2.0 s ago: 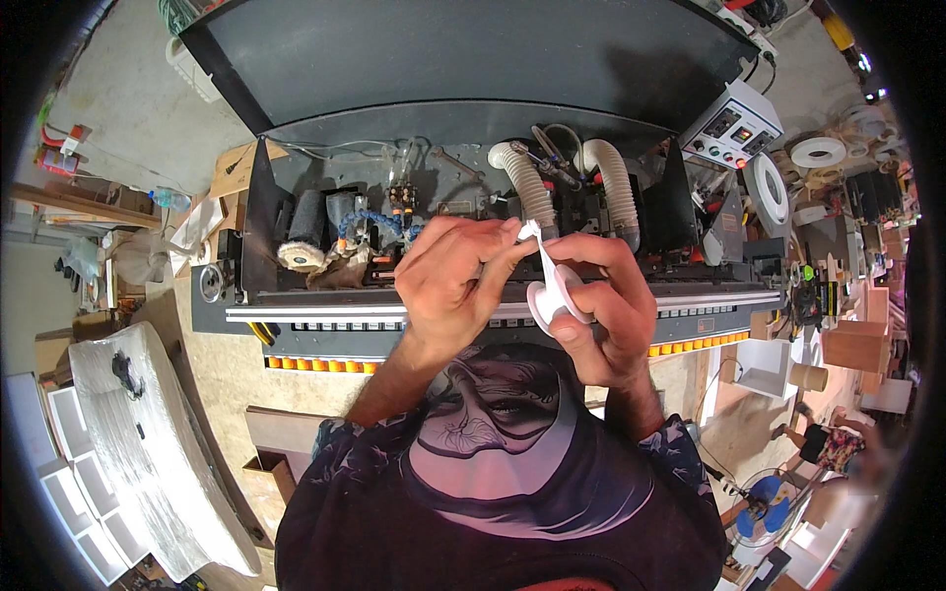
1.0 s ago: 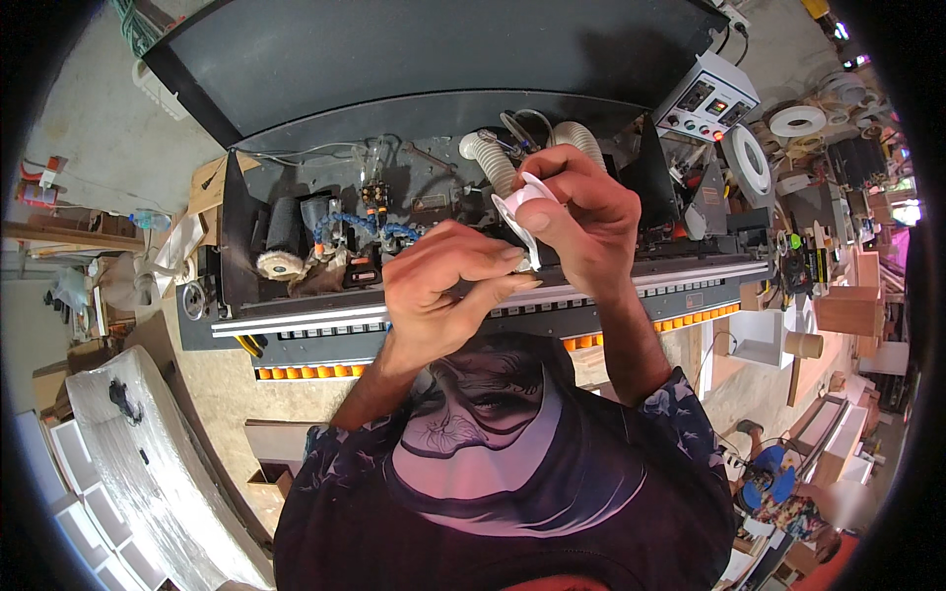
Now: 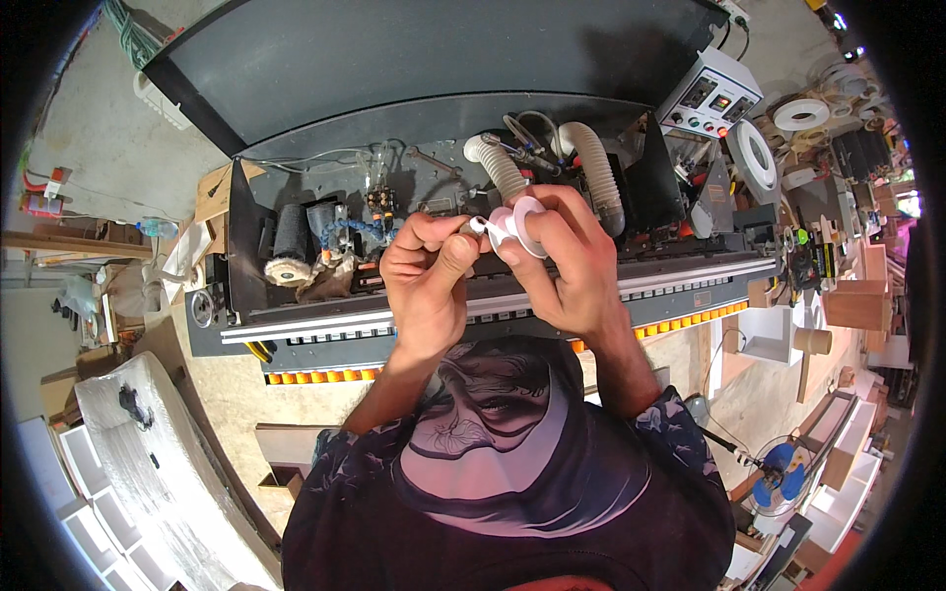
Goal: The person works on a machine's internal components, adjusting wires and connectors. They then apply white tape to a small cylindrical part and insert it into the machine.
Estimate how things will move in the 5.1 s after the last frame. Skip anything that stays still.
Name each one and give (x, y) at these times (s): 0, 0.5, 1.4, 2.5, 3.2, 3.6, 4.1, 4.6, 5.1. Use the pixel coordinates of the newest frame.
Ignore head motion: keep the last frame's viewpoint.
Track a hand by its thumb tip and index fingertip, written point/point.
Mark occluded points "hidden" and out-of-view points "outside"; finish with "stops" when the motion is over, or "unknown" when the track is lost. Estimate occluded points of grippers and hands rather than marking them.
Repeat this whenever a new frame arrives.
white thread seal tape spool: (516, 229) (511, 278) (537, 302) (506, 225) (552, 288) (548, 297) (527, 216) (504, 215) (523, 252)
small threaded metal fitting: (475, 226) (470, 220) (511, 235) (468, 227) (485, 223) (508, 233) (533, 271) (487, 255) (466, 221)
left hand: (462, 242)/(457, 229) (465, 240)/(449, 232) (513, 256)/(505, 242) (475, 244)/(449, 233) (488, 237)/(472, 230) (504, 244)/(493, 242) (524, 284)/(514, 276) (490, 275)/(465, 262) (469, 239)/(447, 233)
right hand: (504, 248)/(516, 222) (493, 307)/(515, 276) (520, 329)/(550, 299) (509, 251)/(516, 228) (552, 302)/(554, 293) (542, 319)/(563, 303) (521, 235)/(520, 225) (494, 236)/(509, 219) (524, 256)/(523, 245)

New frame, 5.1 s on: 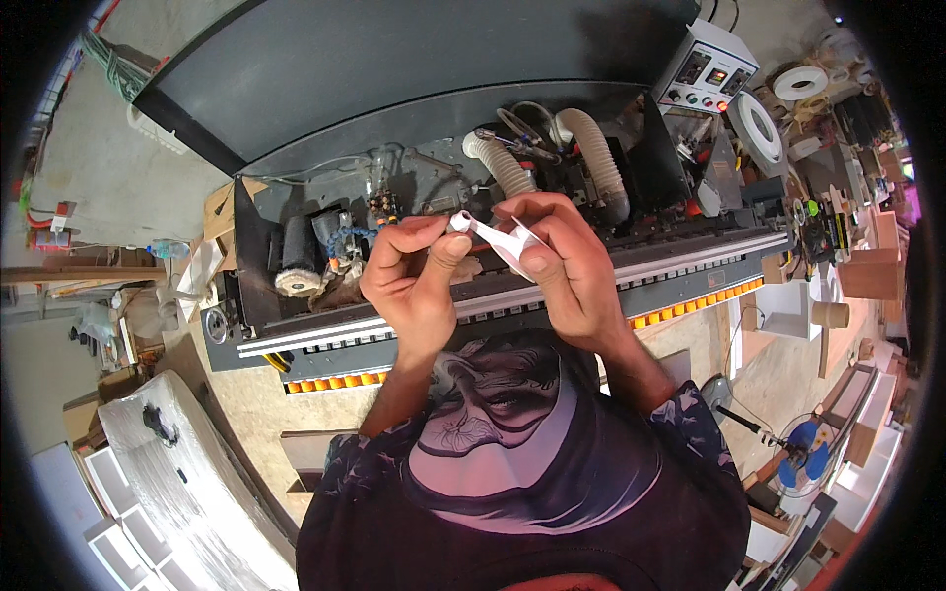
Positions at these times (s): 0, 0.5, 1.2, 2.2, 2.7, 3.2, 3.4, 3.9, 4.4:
white thread seal tape spool: (519, 248) (535, 274) (540, 272) (493, 199) (498, 196) (473, 202) (476, 200) (480, 213) (533, 284)
small threaded metal fitting: (460, 222) (492, 233) (500, 225) (493, 252) (480, 244) (513, 259) (511, 257) (467, 225) (418, 192)
left hand: (464, 240)/(442, 236) (491, 244)/(471, 244) (497, 242)/(485, 236) (492, 269)/(472, 256) (475, 261)/(460, 250) (498, 268)/(503, 229) (497, 263)/(500, 222) (491, 236)/(495, 213) (400, 208)/(407, 208)
right hand: (519, 252)/(519, 241) (534, 276)/(542, 268) (528, 292)/(551, 274) (500, 216)/(492, 212) (491, 225)/(501, 199) (488, 218)/(478, 205) (487, 215)/(477, 205) (506, 223)/(495, 221) (509, 306)/(534, 290)

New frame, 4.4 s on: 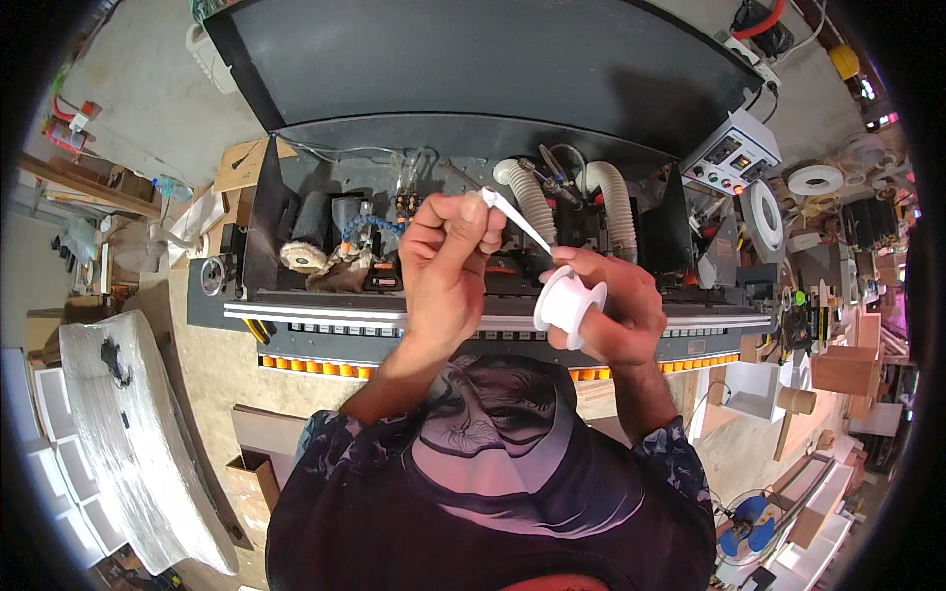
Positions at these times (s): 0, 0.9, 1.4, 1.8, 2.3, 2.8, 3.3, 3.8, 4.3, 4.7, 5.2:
white thread seal tape spool: (568, 306) (561, 304) (613, 299) (579, 344) (592, 288) (558, 248) (549, 298) (556, 304) (568, 288) (572, 309) (563, 330)
small threaded metal fitting: (486, 198) (460, 187) (456, 198) (480, 205) (536, 245) (532, 266) (504, 237) (523, 251) (506, 246) (473, 213) (496, 237)
left hand: (466, 207)/(471, 209) (437, 199)/(453, 198) (430, 203)/(450, 199) (462, 211)/(470, 205) (526, 251)/(518, 241) (522, 273)/(516, 258) (493, 241)/(482, 233) (517, 256)/(525, 239) (500, 248)/(510, 230) (463, 219)/(474, 199) (501, 243)/(497, 220)
right hand: (540, 322)/(569, 311) (537, 302)/(569, 310) (585, 277)/(576, 266) (543, 334)/(538, 314) (589, 276)/(569, 241) (544, 202)/(523, 220) (540, 271)/(533, 271) (553, 275)/(540, 281) (595, 242)/(542, 234) (603, 261)/(556, 267) (562, 299)/(543, 303)

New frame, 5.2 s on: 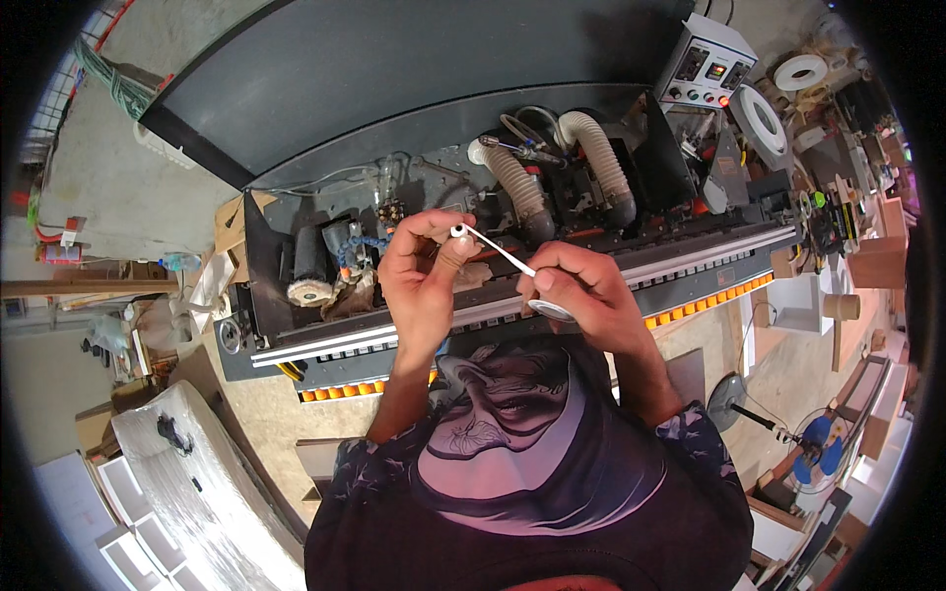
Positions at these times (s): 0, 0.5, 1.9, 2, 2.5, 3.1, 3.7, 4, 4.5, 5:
white thread seal tape spool: (551, 309) (538, 331) (569, 306) (574, 310) (568, 329) (578, 357) (572, 369) (575, 386) (576, 383) (579, 336)
small threaded metal fitting: (458, 232) (468, 243) (513, 274) (507, 269) (513, 310) (518, 339) (516, 348) (514, 359) (492, 343) (482, 315)
left hand: (464, 236)/(454, 215) (479, 254)/(472, 229) (517, 290)/(509, 259) (515, 283)/(510, 254) (528, 318)/(513, 306) (527, 354)/(520, 329) (525, 360)/(518, 340) (523, 370)/(519, 347) (499, 346)/(497, 336) (499, 325)/(482, 302)
right hand: (540, 277)/(525, 286) (528, 312)/(526, 316) (575, 261)/(553, 276) (578, 264)/(555, 279) (567, 281)/(545, 296) (580, 312)/(565, 331) (566, 322)/(559, 347) (568, 339)/(557, 364) (567, 338)/(558, 362) (578, 329)/(591, 327)

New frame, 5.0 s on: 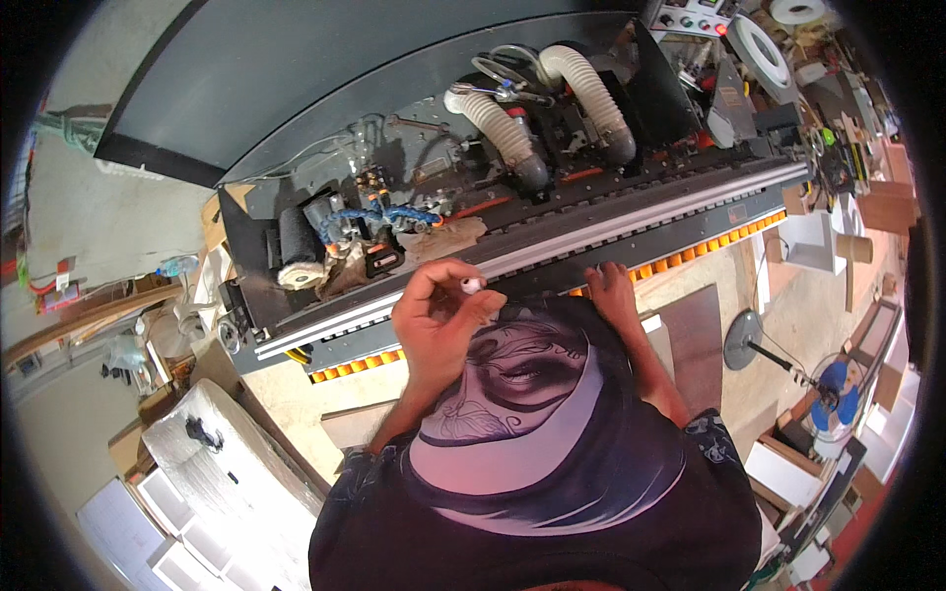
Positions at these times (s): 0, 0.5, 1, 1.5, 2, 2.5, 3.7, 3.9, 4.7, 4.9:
white thread seal tape spool: (584, 289) (584, 258) (581, 256) hidden hidden hidden hidden hidden hidden hidden
small threaded metal fitting: (470, 285) (455, 273) (445, 258) (465, 253) (408, 200) (389, 170) (373, 162) (373, 162) (384, 168) (386, 171)
left hand: (490, 294)/(468, 272) (478, 275)/(450, 263) (458, 255)/(447, 253) (476, 243)/(467, 250) (402, 196)/(410, 204) (366, 256)/(360, 256) (356, 163)/(371, 169) (351, 166)/(365, 171) (373, 169)/(382, 179) (375, 172)/(383, 183)
right hand: (584, 277)/(598, 273) (594, 264)/(596, 254) (623, 242)/(621, 240) (527, 262)/(520, 228) (422, 203)/(410, 186) (390, 162)/(388, 160) (377, 153)/(369, 152) (379, 154)/(367, 152) (390, 162)/(384, 157) (390, 166)/(390, 161)

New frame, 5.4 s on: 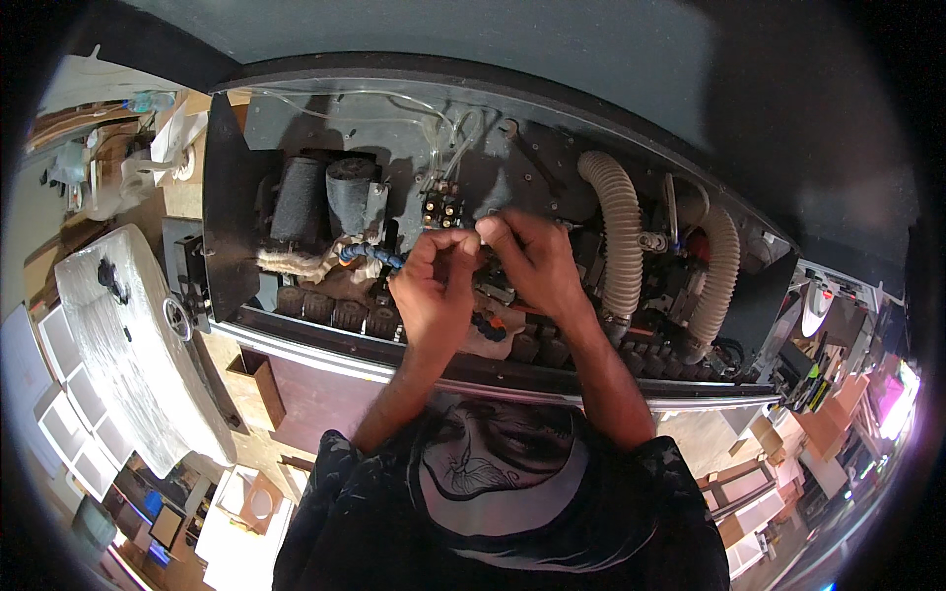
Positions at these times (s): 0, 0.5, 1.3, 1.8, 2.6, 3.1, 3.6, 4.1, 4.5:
small threaded metal fitting: (480, 236) (472, 217) (461, 192) (466, 193) (464, 193) (463, 190) (456, 193) (463, 193) (464, 194)
left hand: (470, 240)/(466, 239) (467, 236)/(466, 235) (406, 337)/(402, 332) (417, 335)/(408, 331) stops
right hand: (488, 227)/(496, 236) (482, 239)/(496, 240) (472, 190)/(472, 180) (470, 190)/(470, 182) (468, 191)/(469, 183) (466, 191)/(469, 183) (457, 189)/(475, 188) stops

